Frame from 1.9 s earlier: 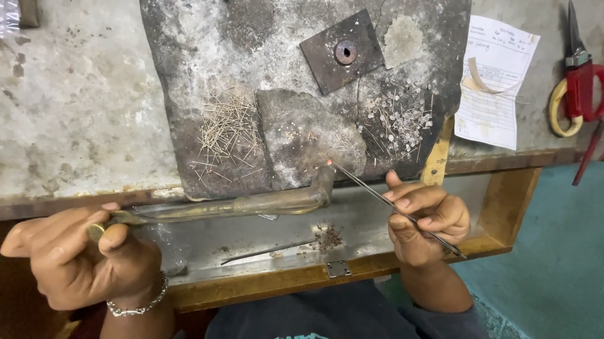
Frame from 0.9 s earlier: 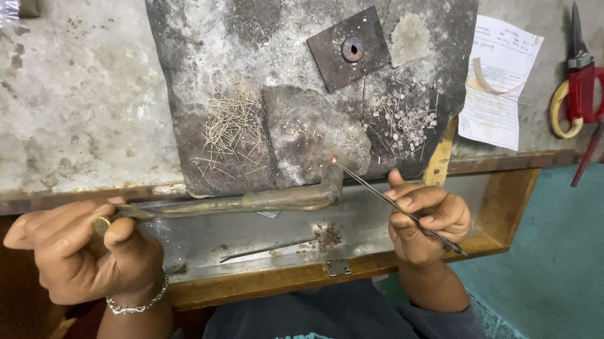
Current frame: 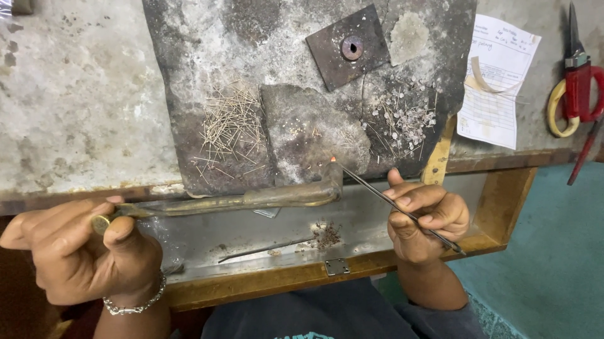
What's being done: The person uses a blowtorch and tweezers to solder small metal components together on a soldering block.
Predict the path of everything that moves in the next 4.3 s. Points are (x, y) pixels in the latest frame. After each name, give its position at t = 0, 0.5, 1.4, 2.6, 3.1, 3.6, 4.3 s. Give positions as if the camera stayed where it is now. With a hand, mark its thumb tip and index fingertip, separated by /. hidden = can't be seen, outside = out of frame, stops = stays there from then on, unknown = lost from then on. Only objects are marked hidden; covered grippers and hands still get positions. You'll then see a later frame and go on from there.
left hand: (121, 227)/(105, 214) (115, 228)/(105, 213) (90, 241)/(91, 229) (125, 226)/(118, 212) (126, 223)/(111, 212) (123, 223)/(107, 215) (75, 246)/(90, 247)
right hand: (398, 220)/(424, 223) (397, 221)/(425, 224) (394, 224)/(421, 226) (400, 222)/(429, 224) (395, 220)/(427, 221) (400, 220)/(430, 221) (390, 202)/(419, 206)

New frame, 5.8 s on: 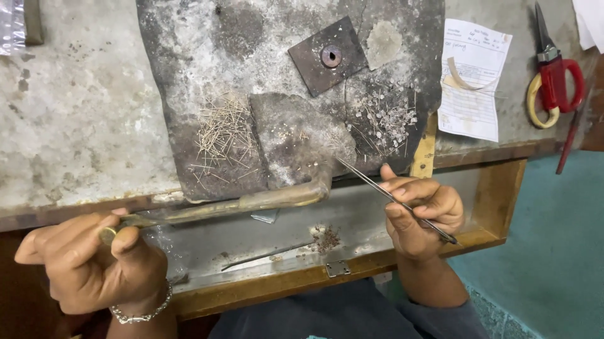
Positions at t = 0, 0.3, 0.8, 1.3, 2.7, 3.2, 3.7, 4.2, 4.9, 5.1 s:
left hand: (125, 234)/(111, 225) (116, 237)/(104, 225) (119, 236)/(117, 232) (124, 228)/(109, 227) (118, 239)/(98, 234) (124, 231)/(110, 227) (132, 228)/(115, 218) (126, 229)/(116, 221) (113, 239)/(106, 222) (92, 251)/(102, 240)

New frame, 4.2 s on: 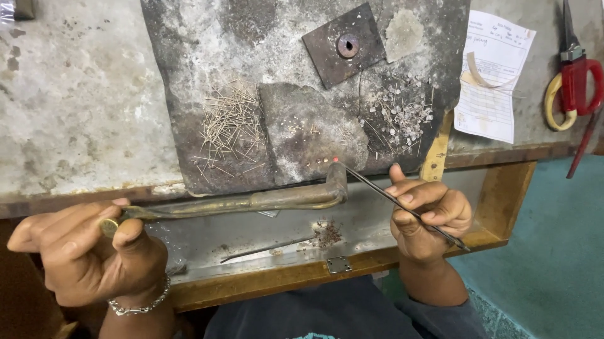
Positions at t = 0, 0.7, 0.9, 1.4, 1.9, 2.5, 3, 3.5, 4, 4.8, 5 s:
left hand: (127, 223)/(116, 214) (114, 234)/(105, 214) (91, 246)/(101, 233) (67, 245)/(61, 228) (65, 249)/(66, 238) outside/(4, 244) outside outside outside outside outside
right hand: (403, 219)/(427, 219) (402, 219)/(428, 220) (402, 218)/(428, 219) (402, 219)/(428, 217) (404, 215)/(433, 215) (331, 235)/(363, 241) (271, 226)/(310, 241) (254, 216)/(286, 236) (258, 211)/(285, 234) (325, 219)/(361, 233) (360, 212)/(400, 226)

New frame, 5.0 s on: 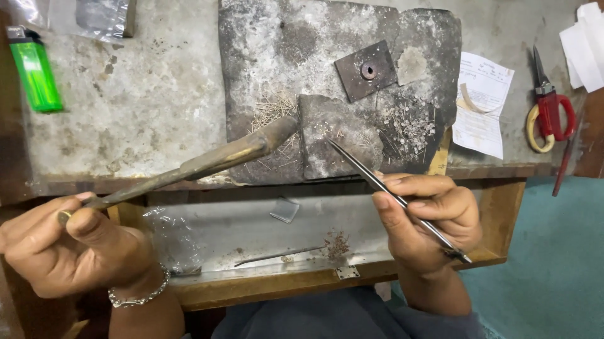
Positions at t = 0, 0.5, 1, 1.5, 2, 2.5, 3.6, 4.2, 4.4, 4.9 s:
left hand: (70, 214)/(74, 215) (130, 199)/(117, 205) (136, 201)/(123, 202) (129, 198)/(119, 204) (129, 201)/(118, 201) (141, 208)/(131, 201) (146, 207)/(135, 206) (145, 210)/(131, 205) stops
right hand: (379, 200)/(414, 209) (410, 179)/(442, 189) (405, 186)/(438, 191) (414, 167)/(442, 168) (419, 169)/(450, 169) (404, 190)/(428, 190) stops

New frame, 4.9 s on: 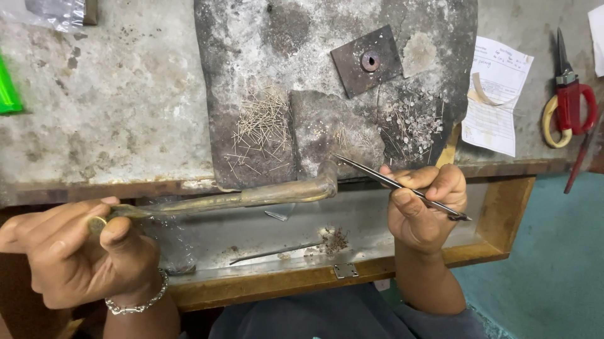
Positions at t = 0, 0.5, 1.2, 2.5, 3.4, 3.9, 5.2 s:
left hand: (119, 224)/(104, 215) (118, 226)/(109, 217) (98, 226)/(111, 224) (83, 225)/(98, 220) (75, 209)/(87, 222) (69, 235)/(61, 224) (123, 210)/(111, 203)
right hand: (402, 195)/(429, 196) (403, 195)/(429, 195) (402, 195)/(429, 195) (409, 265)/(441, 268) (406, 204)/(442, 212) (407, 204)/(442, 199) (422, 184)/(447, 180)

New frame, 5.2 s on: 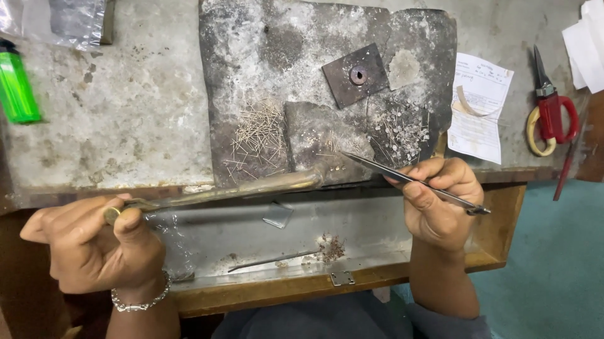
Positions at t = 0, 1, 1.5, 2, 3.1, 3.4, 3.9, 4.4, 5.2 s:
left hand: (130, 210)/(118, 206) (140, 205)/(132, 205) (137, 212)/(129, 209) (139, 213)/(125, 212) (142, 210)/(132, 205) (144, 211)/(136, 205) (144, 211)/(135, 207) (143, 211)/(130, 205) (122, 222)/(122, 238)
right hand: (411, 189)/(433, 186) (406, 199)/(421, 193) stops

